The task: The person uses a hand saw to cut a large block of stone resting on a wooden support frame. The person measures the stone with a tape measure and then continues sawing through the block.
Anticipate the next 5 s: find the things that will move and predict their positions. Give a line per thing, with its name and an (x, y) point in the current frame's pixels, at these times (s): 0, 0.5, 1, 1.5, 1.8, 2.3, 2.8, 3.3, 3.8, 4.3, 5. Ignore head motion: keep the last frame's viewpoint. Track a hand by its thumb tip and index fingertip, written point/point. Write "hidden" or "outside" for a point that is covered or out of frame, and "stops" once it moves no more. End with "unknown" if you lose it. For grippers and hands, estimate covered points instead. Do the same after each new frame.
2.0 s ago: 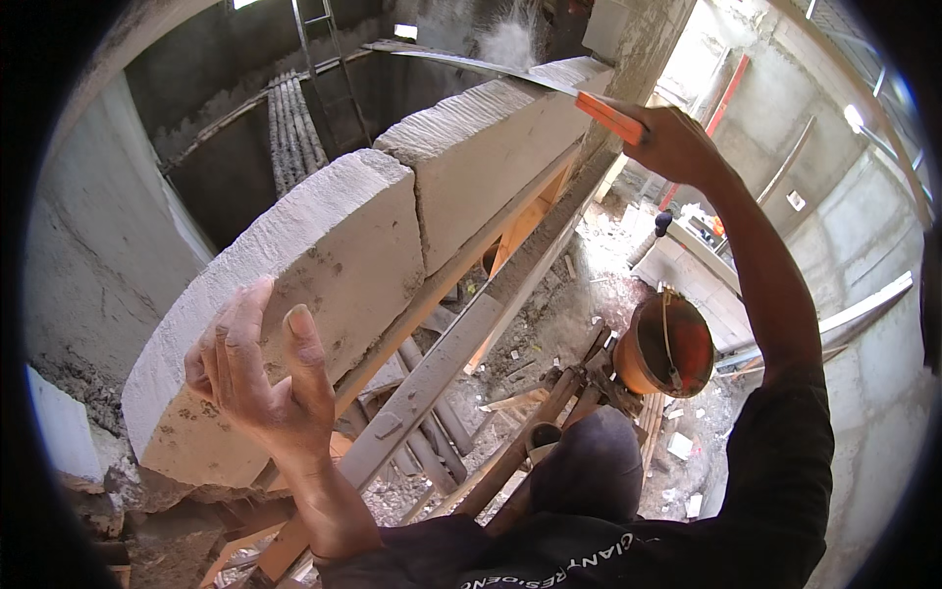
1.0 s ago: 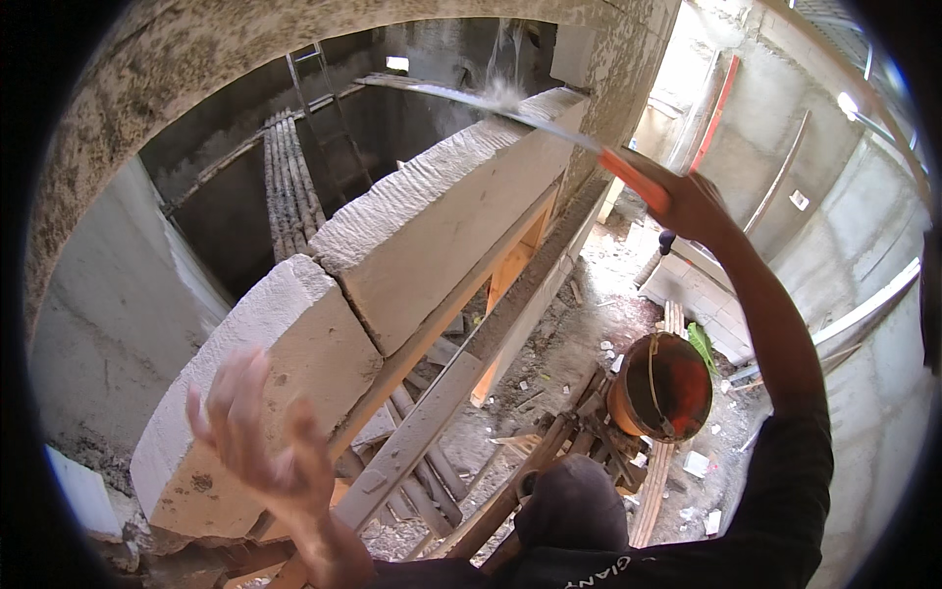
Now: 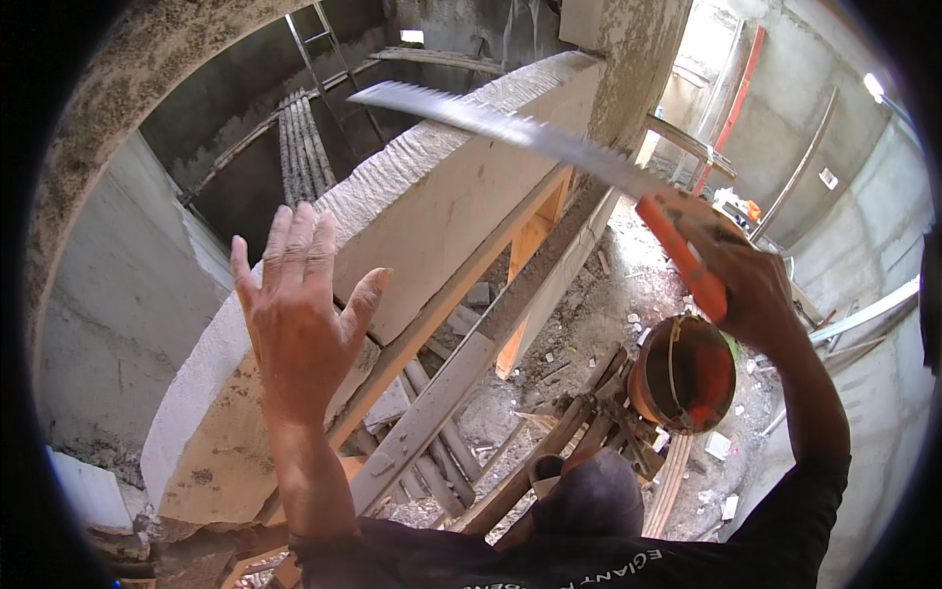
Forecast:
hand saw with orange handle: (589, 156) (567, 109) (546, 117) (545, 140) (414, 307) (413, 267) (562, 107) (489, 168) (668, 264) (747, 366) (607, 292)
left hand: (378, 274)/(323, 222) (263, 409)/(205, 355) (202, 471)/(194, 432) (200, 485)/(199, 440) (195, 490)/(193, 448) (187, 495)/(184, 451) (178, 500)/(177, 447) (173, 499)/(174, 453) (175, 494)/(180, 435) (459, 428)/(448, 397) (460, 425)/(448, 393)
right hand: (702, 284)/(685, 228) (670, 196)/(656, 154) (678, 203)/(651, 146) (693, 239)/(672, 174) (675, 395)/(647, 336) (665, 340)/(631, 275) (679, 186)/(658, 136) (663, 261)/(644, 213) (712, 322)/(723, 285) (766, 458)/(760, 459) (621, 312)/(607, 333)

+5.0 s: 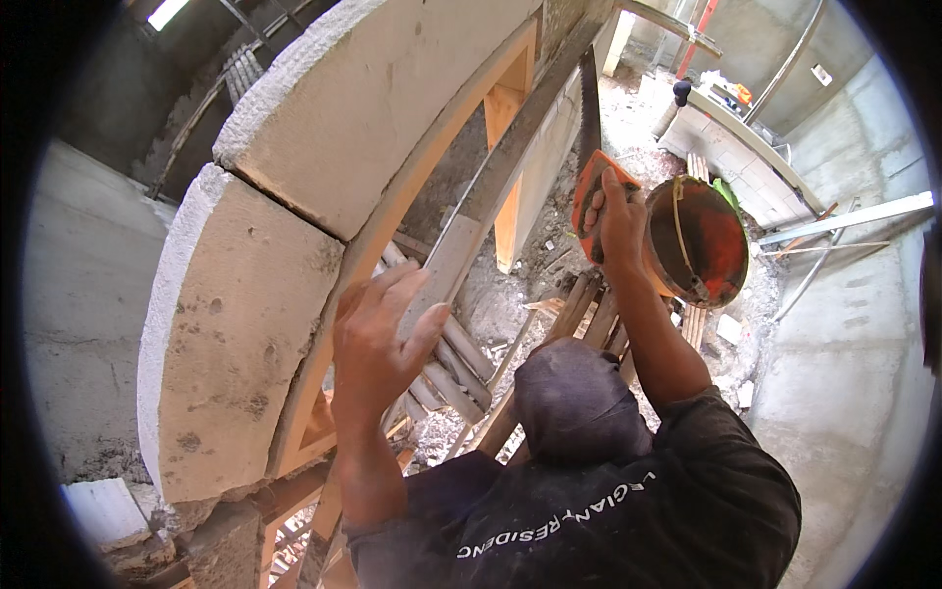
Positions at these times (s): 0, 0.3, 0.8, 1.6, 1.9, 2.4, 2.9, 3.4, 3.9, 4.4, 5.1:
hand saw with orange handle: (592, 133) (619, 169) (592, 256) (379, 283) (383, 285) (372, 292) (382, 312) (390, 329) (368, 306) stops
left hand: (444, 312)/(424, 277) (461, 353)/(446, 320) (402, 348)/(376, 323) (379, 366)/(357, 348) (379, 363)/(358, 346) (374, 370)/(355, 353) (368, 427)/(340, 401) (381, 413)/(356, 383) (350, 409)/(335, 374) (264, 420)/(202, 329) (458, 240)/(440, 211)
right hand: (614, 168)/(602, 193) (660, 222)/(653, 233) (675, 358)/(673, 328) (395, 318)/(391, 316) (402, 320)/(401, 315) (377, 306)/(375, 300) (340, 311)/(335, 306) (339, 317)/(334, 311) (549, 293)/(557, 266) (627, 314)/(650, 290) (623, 336)/(650, 301)

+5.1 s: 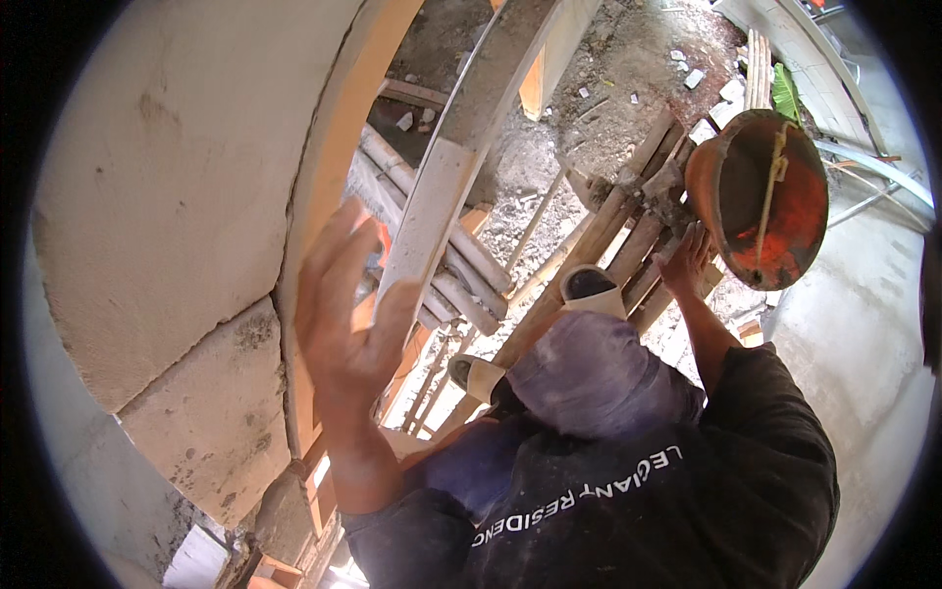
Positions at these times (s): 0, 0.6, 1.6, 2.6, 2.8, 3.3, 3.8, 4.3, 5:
narrow rectangular wooden window frame: hidden hidden hidden (494, 523) (494, 523) (483, 511) (442, 582) outside (136, 556)
left hand: (407, 273)/(373, 228) (182, 461)/(146, 443) (161, 459)/(151, 452) (224, 459)/(177, 472) (385, 476)/(376, 472) (475, 497)/(466, 498) (518, 573)/(504, 569) outside unknown
right hand: (657, 255)/(695, 221) (674, 262)/(700, 215) (719, 164)/(729, 133) (654, 162)/(658, 141) (645, 189)/(648, 170) (567, 200)/(567, 185) (404, 430)/(360, 434) outside unknown

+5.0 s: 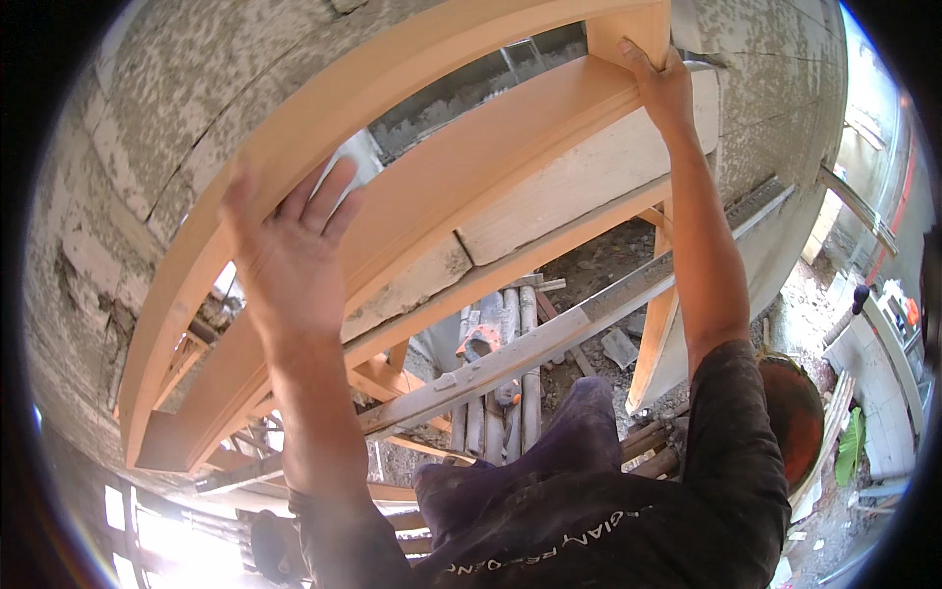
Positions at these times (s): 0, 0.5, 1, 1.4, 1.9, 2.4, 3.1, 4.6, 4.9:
narrow rectangular wooden window frame: (368, 165) (450, 99) (444, 100) (436, 103) (368, 132) (365, 123) (345, 159) (359, 129) (341, 152)
left hand: (236, 167)/(288, 146) (476, 9)/(484, 25) (495, 7)/(513, 26) (441, 103)/(404, 98) (243, 260)/(221, 271) (240, 256)/(223, 268) (252, 276)/(255, 269) (269, 256)/(284, 272) (260, 264)/(269, 279)
right hand: (622, 46)/(640, 52) (673, 61)/(707, 60) (606, 100)/(626, 56) (612, 106)/(611, 71) (607, 101)/(612, 68) (602, 99)/(604, 64) (569, 112)/(584, 67) (588, 106)/(583, 74) (587, 106)/(576, 76)

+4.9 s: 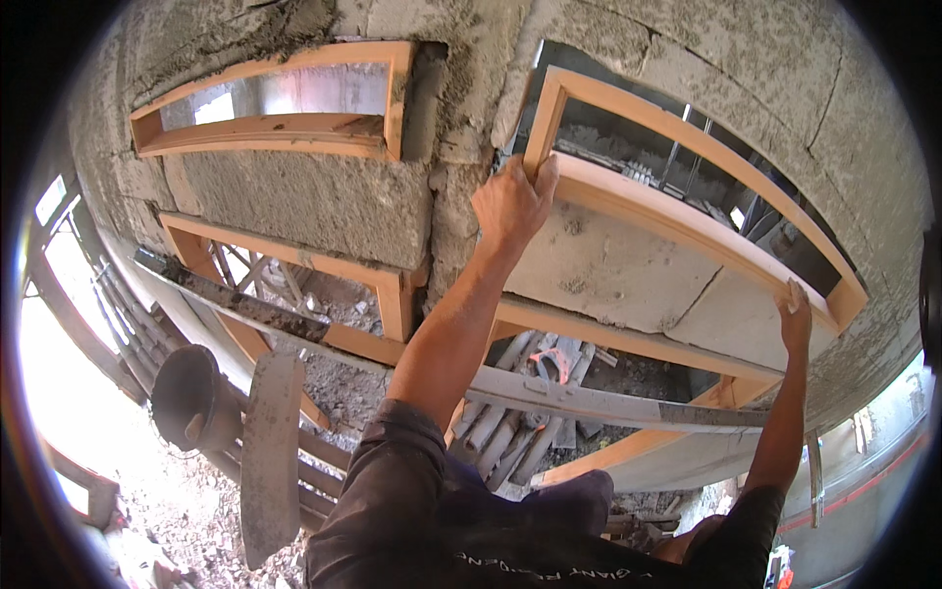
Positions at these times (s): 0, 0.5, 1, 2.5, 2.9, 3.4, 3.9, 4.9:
narrow rectangular wooden window frame: (706, 188) (698, 188) (713, 194) (712, 194) (708, 210) stops
flat wooden plank: (508, 386) (508, 386) (508, 386) (508, 386) (508, 386) (508, 386) (496, 374) (350, 276)
left hand: (555, 162)/(522, 173) (548, 166)/(519, 172) (549, 171)/(519, 167) (472, 323)/(477, 306) (446, 336)/(454, 332) (394, 397)/(400, 397) (423, 378)/(425, 380) (373, 290)/(367, 281)
right hand: (782, 300)/(792, 278) (782, 299)/(791, 276) (785, 294)/(795, 274) (768, 299)/(791, 279) (558, 454)/(561, 449) (532, 407)/(537, 369) (529, 394)/(524, 370) (443, 372)/(455, 307)

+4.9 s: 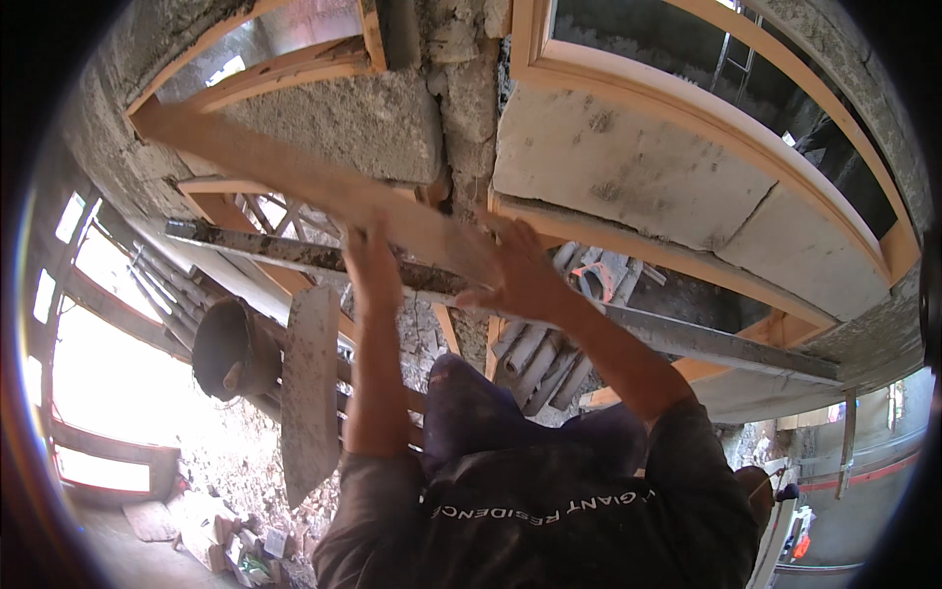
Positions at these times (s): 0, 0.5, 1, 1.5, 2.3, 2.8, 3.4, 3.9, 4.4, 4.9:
flat wooden plank: (368, 203) (396, 127) (457, 125) (464, 61) (466, 91) (477, 45) (478, 34) (500, 98) (473, 90) (491, 16)
left hand: (381, 214)/(376, 205) (359, 46)/(371, 29) (431, 31)/(432, 5) (466, 51)/(463, 25) (484, 224)/(467, 216) (492, 226)/(482, 222) (496, 229)/(477, 218) (481, 218)/(485, 216) (496, 228)/(487, 219) (503, 230)/(494, 218)
right hand: (463, 295)/(471, 223) (512, 272)/(527, 226) (525, 243)/(536, 222) outside outside outside outside unknown

